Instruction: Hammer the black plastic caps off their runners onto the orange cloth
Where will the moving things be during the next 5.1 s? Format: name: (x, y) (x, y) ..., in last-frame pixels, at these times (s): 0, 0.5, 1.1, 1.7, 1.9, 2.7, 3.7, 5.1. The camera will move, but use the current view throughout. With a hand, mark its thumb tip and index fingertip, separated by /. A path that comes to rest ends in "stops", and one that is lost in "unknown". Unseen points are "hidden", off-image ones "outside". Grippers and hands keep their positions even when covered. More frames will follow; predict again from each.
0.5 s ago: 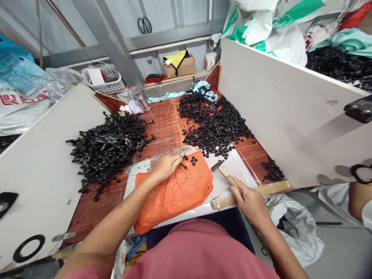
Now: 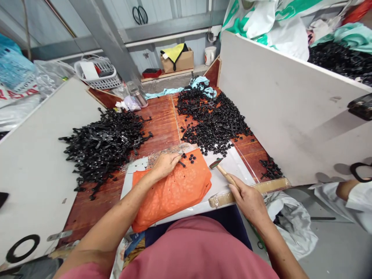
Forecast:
wooden-handled hammer: (231, 181) (231, 181) (205, 162) (205, 163) (217, 154) (228, 177) (211, 169) (226, 180)
black plastic runner with caps: (182, 160) (182, 161) (182, 161) (182, 162) (179, 155) (188, 158) (187, 158) (180, 171)
left hand: (181, 156)/(177, 166) (181, 158)/(179, 166) (181, 157)/(179, 165) (180, 159)/(180, 162) (179, 159)/(183, 153) (187, 159)/(184, 161) stops
right hand: (232, 184)/(227, 174) (232, 184)/(227, 174) (204, 164)/(198, 152) (201, 162)/(196, 152) (216, 159)/(212, 147) (230, 179)/(225, 169) (211, 171)/(205, 158) (228, 183)/(222, 172)

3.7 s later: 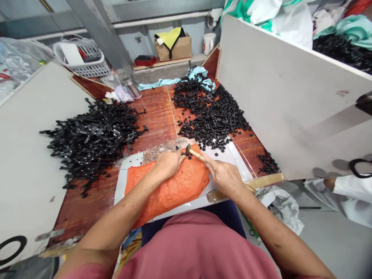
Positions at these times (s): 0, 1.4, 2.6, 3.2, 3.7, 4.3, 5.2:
wooden-handled hammer: (209, 164) (224, 174) (209, 167) (221, 169) (226, 175) stops
black plastic runner with caps: (184, 153) (177, 166) (187, 165) (178, 161) hidden hidden hidden
left hand: (182, 155)/(181, 152) (178, 156)/(181, 154) (184, 152)/(184, 153) (173, 146)/(173, 145) (168, 117)/(167, 114) (232, 125)/(231, 128) (183, 146)/(178, 156)
right hand: (209, 165)/(203, 152) (226, 177)/(220, 167) (213, 171)/(206, 157) (225, 175)/(219, 162) (228, 179)/(222, 167) (229, 178)/(223, 168) (230, 176)/(224, 167)

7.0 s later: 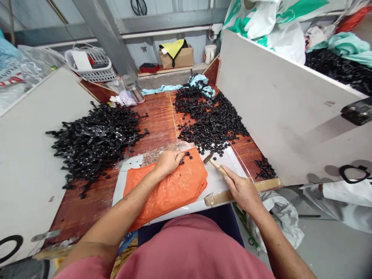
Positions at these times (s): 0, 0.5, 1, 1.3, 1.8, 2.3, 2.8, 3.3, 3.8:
wooden-handled hammer: (224, 174) (209, 157) (210, 161) (221, 170) (223, 176) (222, 166) (212, 163) (209, 168) (209, 172)
left hand: (183, 153)/(182, 161) (183, 154)/(181, 161) (181, 161)/(187, 159) (182, 154)/(182, 154) (185, 154)/(183, 154) (186, 156)/(183, 156) (186, 157)/(182, 156) (183, 155)/(183, 158) (185, 161)/(185, 156)
right hand: (226, 176)/(220, 165) (208, 162)/(203, 150) (208, 161)/(203, 152) (221, 171)/(217, 161) (224, 178)/(219, 168) (224, 170)/(219, 158) (211, 167)/(207, 155) (208, 170)/(204, 158) (209, 173)/(203, 162)

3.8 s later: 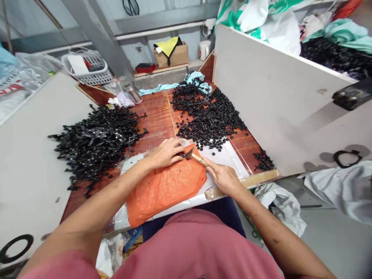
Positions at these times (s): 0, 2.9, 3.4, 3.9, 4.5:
wooden-handled hammer: (209, 167) hidden hidden hidden (230, 175)

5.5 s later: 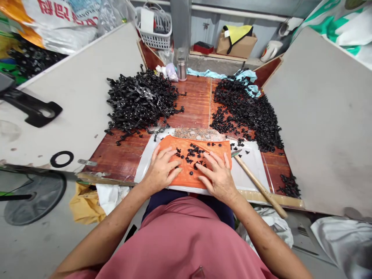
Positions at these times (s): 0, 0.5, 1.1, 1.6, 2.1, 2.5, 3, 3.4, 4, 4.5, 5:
handful of black plastic caps: (194, 156) (196, 157) (195, 156) (193, 157) (193, 156) (190, 156) (184, 159) (186, 159) (187, 160) stops
left hand: (181, 169)/(183, 164) (187, 164)/(189, 165) (192, 160)/(192, 163) (180, 153)/(181, 154) (186, 159)/(186, 160) (176, 154)/(177, 153) (174, 160)/(173, 162) (177, 158)/(177, 159) (176, 152)/(176, 154) (178, 146)/(179, 148) (183, 142)/(182, 144)
right hand: (199, 176)/(195, 166) (205, 163)/(200, 161) (197, 166)/(197, 166) (195, 169)/(194, 169) (198, 163)/(194, 163) (197, 157)/(196, 158) (180, 150)/(178, 150) (184, 148)/(183, 153) (190, 154)/(189, 155) (197, 148)/(194, 148) (197, 150)/(194, 151)

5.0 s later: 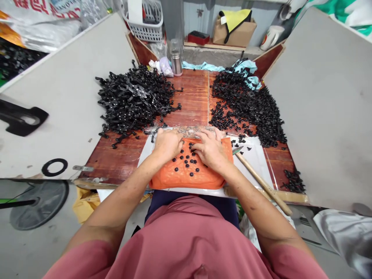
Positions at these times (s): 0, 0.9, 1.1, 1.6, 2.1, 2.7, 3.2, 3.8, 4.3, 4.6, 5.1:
handful of black plastic caps: (189, 158) (192, 156) (192, 156) (190, 157) (196, 158) (206, 156) (206, 157) (206, 155) (208, 156) (206, 154) (205, 153)
left hand: (181, 141)/(181, 143) (187, 149)/(187, 151) (188, 144)/(188, 145) (186, 139)/(185, 143) (193, 149)/(190, 152) (201, 157)/(200, 159) (205, 154)/(204, 155) (204, 154)/(204, 155) (207, 154)/(205, 157) (205, 162)/(203, 162) (203, 162)/(200, 164)
right hand: (197, 149)/(193, 150) (197, 162)/(196, 163) (202, 153)/(199, 153) (199, 150)/(199, 151) (204, 151)/(204, 154) (210, 157)/(208, 158) (212, 155)/(209, 155) (216, 154)/(214, 158) (212, 150)/(209, 150) (217, 150)/(215, 150) (212, 164)/(211, 167)

